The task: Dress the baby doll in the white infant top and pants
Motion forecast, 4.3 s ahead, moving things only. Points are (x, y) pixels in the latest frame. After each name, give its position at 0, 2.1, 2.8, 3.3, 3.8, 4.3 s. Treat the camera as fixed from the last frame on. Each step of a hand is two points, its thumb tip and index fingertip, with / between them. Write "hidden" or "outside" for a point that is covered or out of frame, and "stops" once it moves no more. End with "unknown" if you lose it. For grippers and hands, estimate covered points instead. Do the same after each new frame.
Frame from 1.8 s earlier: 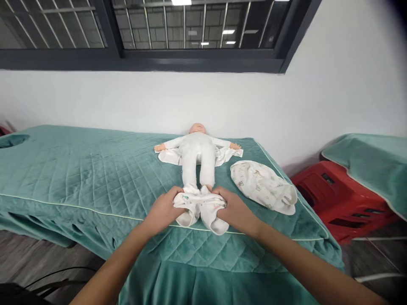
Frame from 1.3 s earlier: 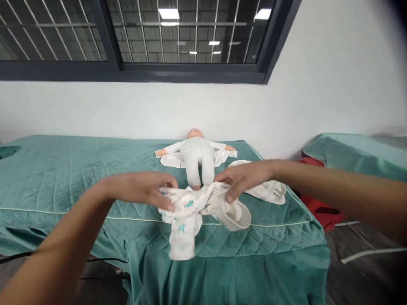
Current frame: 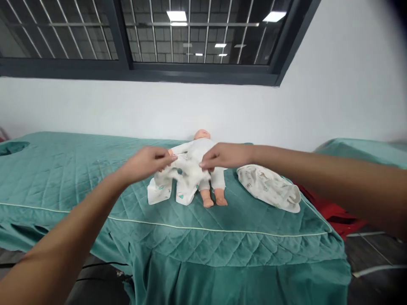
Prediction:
baby doll: (205, 150) hidden (135, 152) stops
white pants with teal print: (180, 176) (195, 201) (185, 196) (187, 194) (191, 207) (195, 220)
white infant top: (234, 160) (234, 160) (199, 155) (245, 188) hidden outside

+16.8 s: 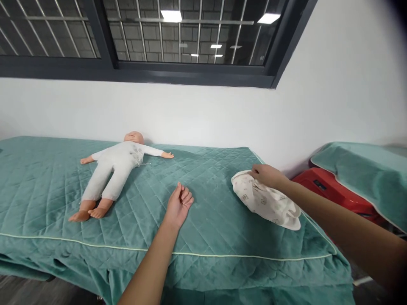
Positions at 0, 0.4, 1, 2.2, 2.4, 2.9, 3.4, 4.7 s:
cream infant top with faint print: (266, 201) (261, 193) (218, 208) (213, 200) stops
cream infant pants: hidden hidden (271, 198) (274, 185) (266, 187) (265, 176) (256, 173) (260, 174)
left hand: (181, 181)/(183, 191) (178, 181)/(180, 194) (188, 184)/(184, 195) (180, 179)/(178, 180) stops
right hand: (249, 172)/(255, 177) (236, 149)/(239, 157) (231, 191)/(227, 183) (278, 175)/(284, 166) (259, 194)/(266, 178) (264, 170)/(265, 163) (255, 173)/(261, 166) (265, 186)/(269, 173)

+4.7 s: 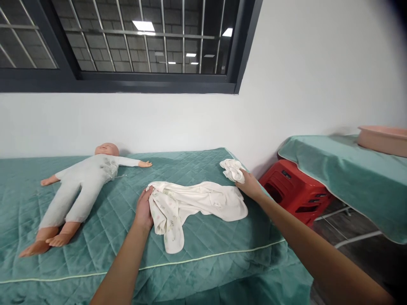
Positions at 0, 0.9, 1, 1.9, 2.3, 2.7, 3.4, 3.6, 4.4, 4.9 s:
cream infant top with faint print: (191, 202) (192, 201) (193, 201) (181, 200) (174, 198) (172, 181) (181, 208) (182, 211) (180, 198) (178, 184)
left hand: (156, 186)/(154, 186) (156, 187)/(155, 186) (156, 186)/(156, 187) (168, 175)/(167, 175) (149, 153)/(156, 155) (130, 163)/(137, 154) (140, 185)/(144, 181) (168, 202)/(171, 196) (170, 181)/(163, 170) (169, 169)/(162, 162)
right hand: (238, 181)/(240, 169) (237, 164)/(236, 165) (234, 164)/(232, 166) (176, 173)/(175, 174) (168, 151)/(179, 158) (207, 150)/(201, 151) (218, 175)/(209, 170) (194, 196)/(187, 188) (192, 183)/(195, 166) (183, 169)/(190, 160)

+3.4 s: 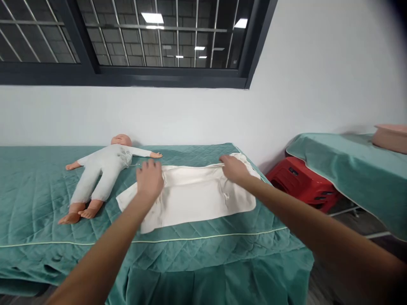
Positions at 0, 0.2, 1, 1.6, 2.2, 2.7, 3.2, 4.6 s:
cream infant top with faint print: (192, 195) (192, 198) (190, 187) (187, 175) (188, 174) (187, 174) (188, 173) (188, 171)
left hand: (156, 172)/(159, 169) (179, 189)/(182, 185) (181, 172)/(175, 161) (180, 160)/(173, 154) (181, 159)/(174, 154) (180, 158)/(174, 154) (181, 160)/(175, 156) (180, 180)/(178, 182)
right hand: (227, 167)/(219, 162) (203, 185)/(197, 178) (201, 174)/(204, 159) (192, 161)/(199, 154) (193, 161)/(200, 153) (192, 159)/(198, 154) (191, 160)/(195, 156) (195, 184)/(194, 179)

